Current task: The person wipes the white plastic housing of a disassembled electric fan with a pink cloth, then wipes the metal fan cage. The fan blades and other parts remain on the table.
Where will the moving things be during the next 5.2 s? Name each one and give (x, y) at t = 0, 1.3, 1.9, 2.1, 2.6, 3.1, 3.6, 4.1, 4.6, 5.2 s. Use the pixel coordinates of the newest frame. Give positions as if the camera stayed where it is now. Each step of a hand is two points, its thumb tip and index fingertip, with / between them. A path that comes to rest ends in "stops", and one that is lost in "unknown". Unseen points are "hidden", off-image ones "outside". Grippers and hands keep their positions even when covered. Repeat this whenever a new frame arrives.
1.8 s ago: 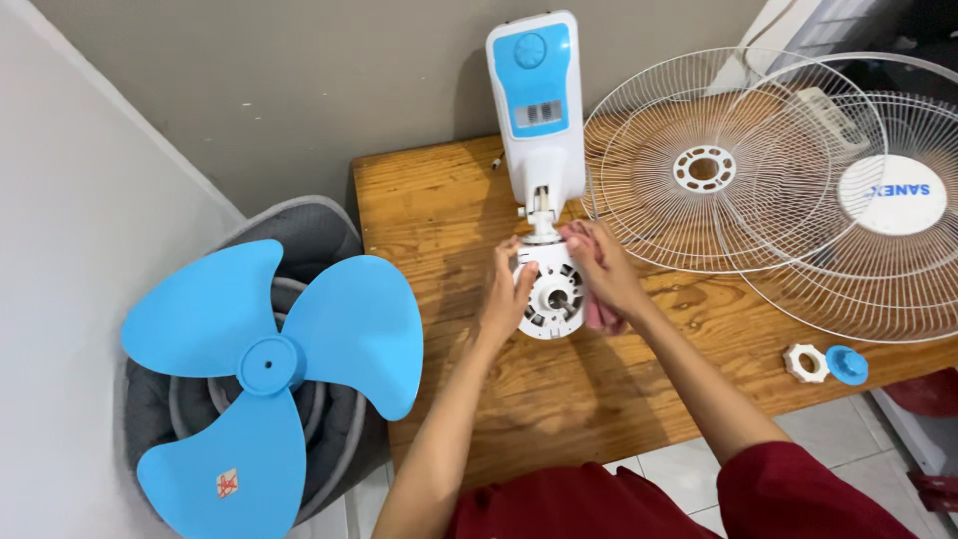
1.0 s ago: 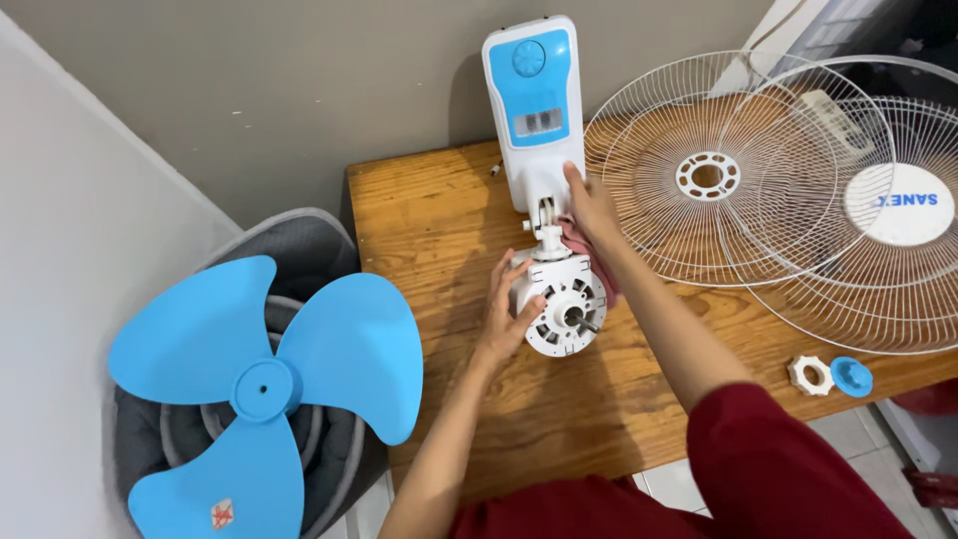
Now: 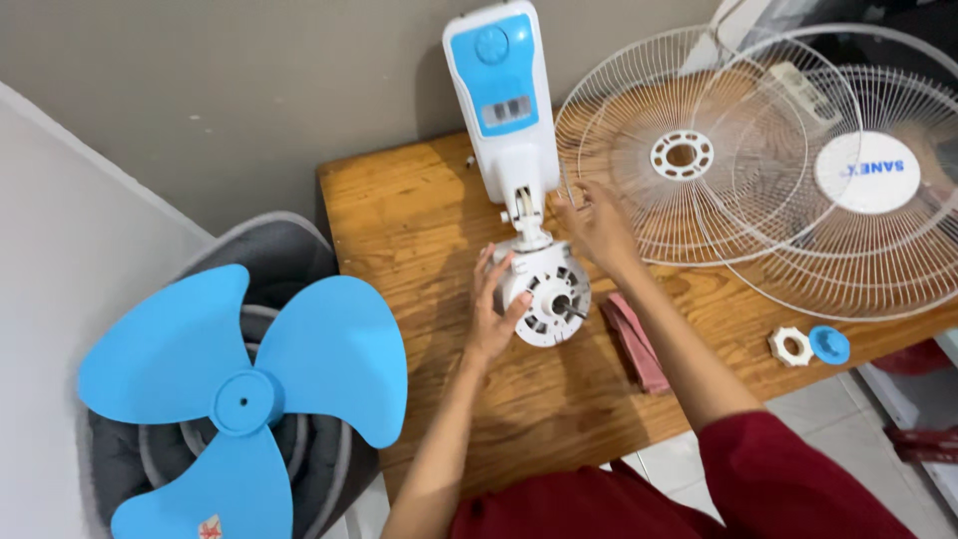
white and blue fan body with motor housing: (521, 180) (505, 207) (491, 224) (494, 225) (484, 226) (485, 229) (478, 228) (475, 233) (472, 233) (482, 226)
pink cloth: (635, 343) (635, 343) (635, 343) (635, 343) (635, 343) (635, 343) (685, 363) (658, 359) (536, 346) (538, 315)
left hand: (530, 298)/(511, 257) (539, 350)/(474, 265) (543, 361)/(499, 281) (553, 356)/(503, 276) (566, 350)/(503, 275) (571, 351)/(500, 277) (474, 288)/(444, 262) (468, 289)/(443, 265) (462, 289)/(441, 267) (471, 291)/(445, 264)
right hand: (561, 208)/(580, 183) (507, 214)/(527, 176) (502, 229)/(502, 197) (505, 225)/(504, 196) (494, 229)/(487, 199) (499, 223)/(501, 209) (600, 338)/(619, 298) (630, 340)/(689, 306) (529, 307)/(530, 273) (533, 296)/(545, 275)

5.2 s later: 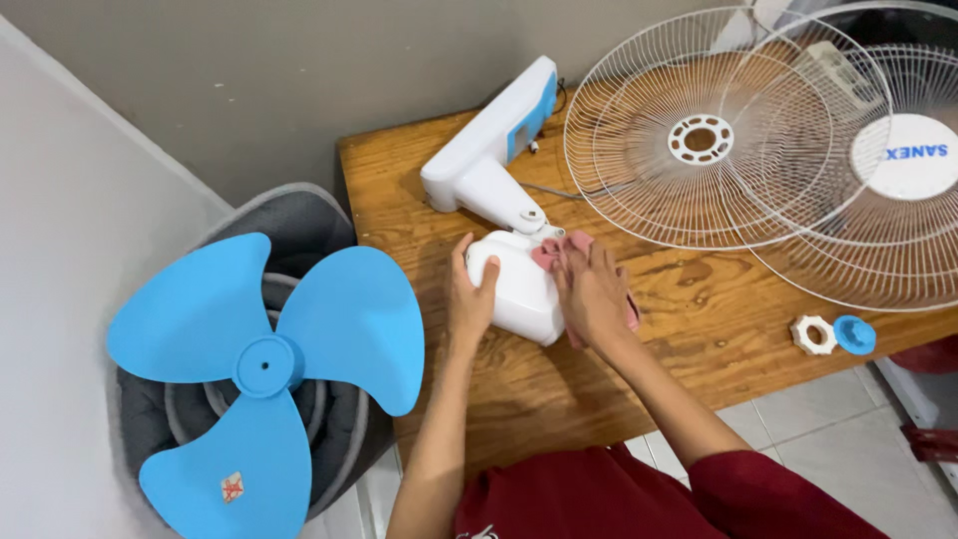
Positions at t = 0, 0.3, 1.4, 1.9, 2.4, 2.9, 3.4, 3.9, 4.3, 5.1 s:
pink cloth: (570, 262) (523, 235) (559, 239) (540, 232) (565, 246) (518, 231) (551, 249) (518, 233) (558, 259) (568, 322)
left hand: (493, 262)/(468, 237) (498, 265)/(446, 228) (493, 262)/(441, 232) (489, 258)/(437, 233) (489, 259)/(441, 234) (490, 261)/(436, 234) (492, 260)/(438, 236) (494, 263)/(437, 237) (490, 260)/(433, 239) (481, 263)/(467, 241)
right hand: (555, 267)/(567, 247) (493, 243)/(490, 224) (516, 242)/(519, 227) (494, 237)/(486, 218) (534, 248)/(538, 227) (462, 240)/(471, 242) (557, 278)/(547, 253) (478, 242)/(465, 242) (560, 290)/(555, 261) (556, 290)/(556, 263)

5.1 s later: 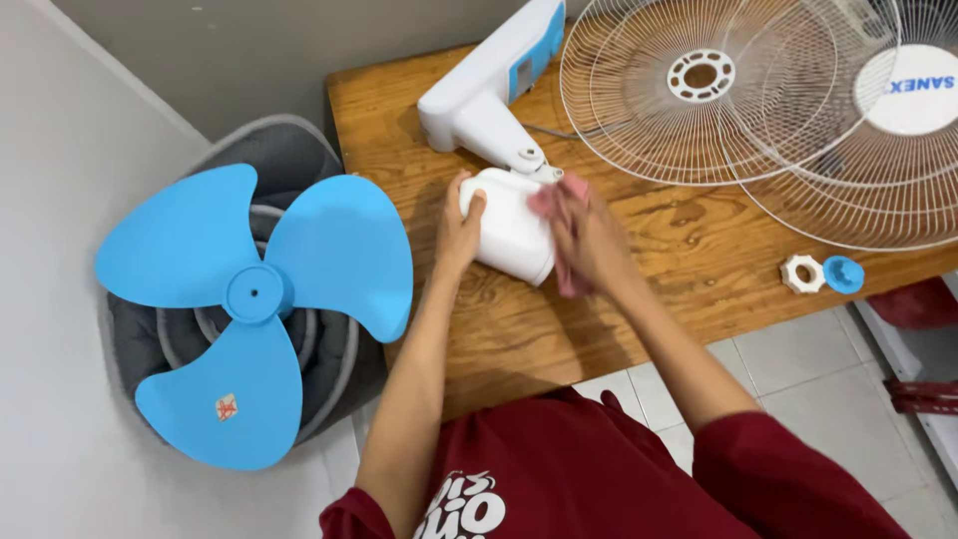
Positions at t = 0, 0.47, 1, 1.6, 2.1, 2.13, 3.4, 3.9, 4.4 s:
pink cloth: (563, 222) (540, 240) (554, 231) (557, 231) (568, 234) (564, 229) (564, 217) (572, 219) (544, 197)
left hand: (480, 194)/(466, 172) (467, 188)/(464, 173) (455, 186)/(476, 166) (482, 191)/(482, 172) (483, 192)/(482, 170) (482, 192)/(481, 170) (475, 191)/(476, 171) (480, 191)/(477, 169) (472, 202)/(470, 179)
right hand: (554, 217)/(555, 190) (528, 263)/(527, 228) (513, 220)/(524, 184) (522, 221)/(529, 196) (543, 225)/(544, 199) (539, 223)/(538, 197) (535, 213)/(532, 190) (550, 213)/(563, 191) (504, 191)/(502, 159)

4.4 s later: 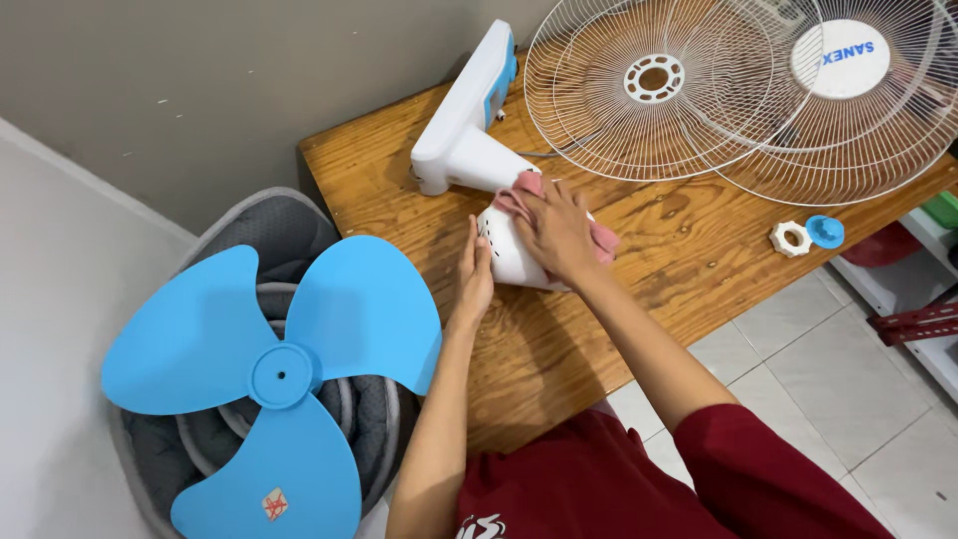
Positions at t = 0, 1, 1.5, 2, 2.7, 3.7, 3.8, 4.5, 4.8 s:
pink cloth: (557, 222) (521, 220) (568, 283) (580, 264) (583, 266) (562, 255) (561, 266) (578, 225) (576, 229)
left hand: (482, 241)/(472, 218) (482, 242)/(481, 229) (477, 234)/(475, 217) (525, 225)/(487, 219) (517, 227)/(484, 222) (509, 226)/(481, 222) stops
right hand: (516, 224)/(508, 194) (476, 221)/(479, 202) (553, 307)/(531, 287) (556, 275)/(566, 236) (558, 277)/(559, 248) (532, 270)/(523, 226) (540, 282)/(520, 247) (565, 218)/(562, 196) (558, 244)/(553, 216)

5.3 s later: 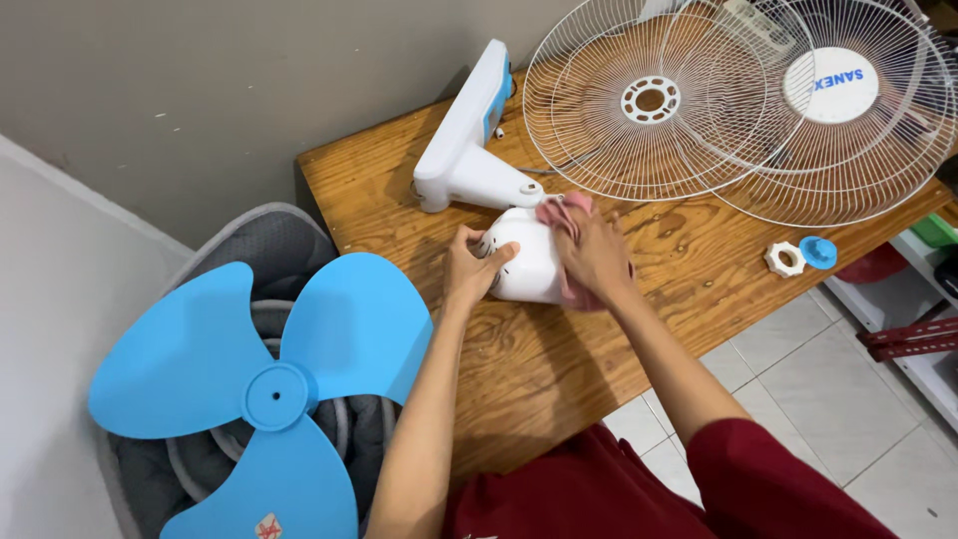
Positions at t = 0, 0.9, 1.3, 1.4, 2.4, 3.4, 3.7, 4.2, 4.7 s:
white and blue fan body with motor housing: (495, 180) (494, 181) (497, 185) (496, 184) (497, 182) (490, 179) (502, 180) (502, 182) (523, 176)
pink cloth: (578, 244) (557, 245) (540, 273) (539, 276) (534, 254) (544, 236) (584, 238) (576, 243) (608, 228)
left hand: (518, 249)/(485, 243) (509, 246)/(483, 240) (423, 237)/(485, 237) (425, 237)/(485, 240) (430, 231)/(486, 235) (511, 246)/(488, 233) (514, 244)/(492, 232) (510, 207)/(511, 226) (526, 204)/(518, 222)
right hand: (558, 227)/(559, 210) (537, 226)/(534, 200) (504, 297)/(489, 278) (505, 303)/(490, 283) (492, 246)/(489, 221) (507, 213)/(504, 198) (562, 210)/(551, 192) (536, 224)/(526, 198) (576, 216)/(553, 205)

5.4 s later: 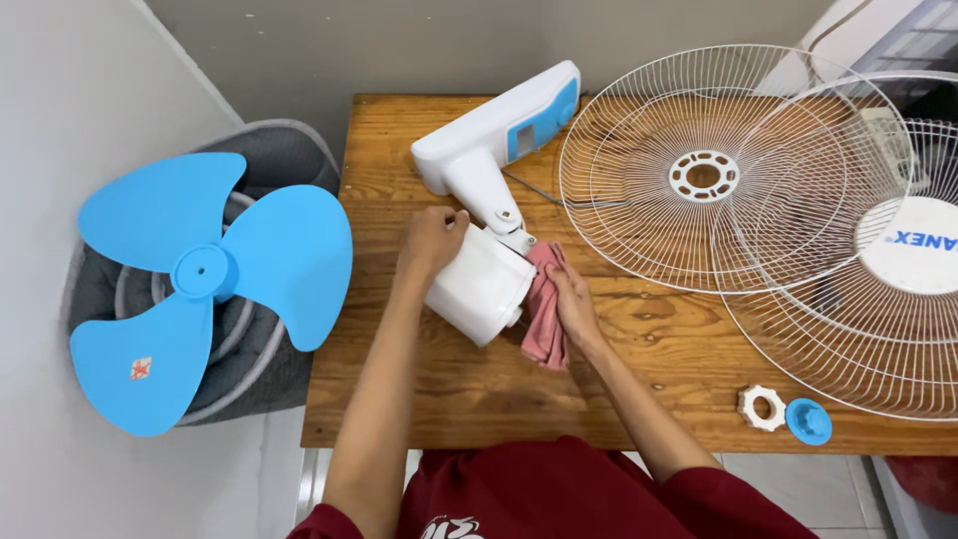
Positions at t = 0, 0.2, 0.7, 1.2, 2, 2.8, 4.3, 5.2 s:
white and blue fan body with motor housing: (484, 193) (483, 196) (480, 194) (472, 194) (466, 202) (466, 203) (466, 202) (465, 191)
pink cloth: (545, 307) (549, 308) (548, 273) (518, 226) (488, 200) (483, 192) stops
left hand: (465, 213)/(458, 217) (459, 216)/(454, 220) (466, 216)/(460, 229) (464, 218)/(455, 230) (466, 221)/(452, 233) (457, 220)/(447, 240) (440, 214)/(436, 239) (438, 214)/(433, 240)
right hand: (552, 268)/(549, 251) (550, 270)/(538, 266) (513, 249)/(515, 232) (499, 202)/(484, 183) (461, 220)/(440, 206) (447, 197)/(441, 180) (447, 195)/(441, 170) (459, 190)/(451, 149)

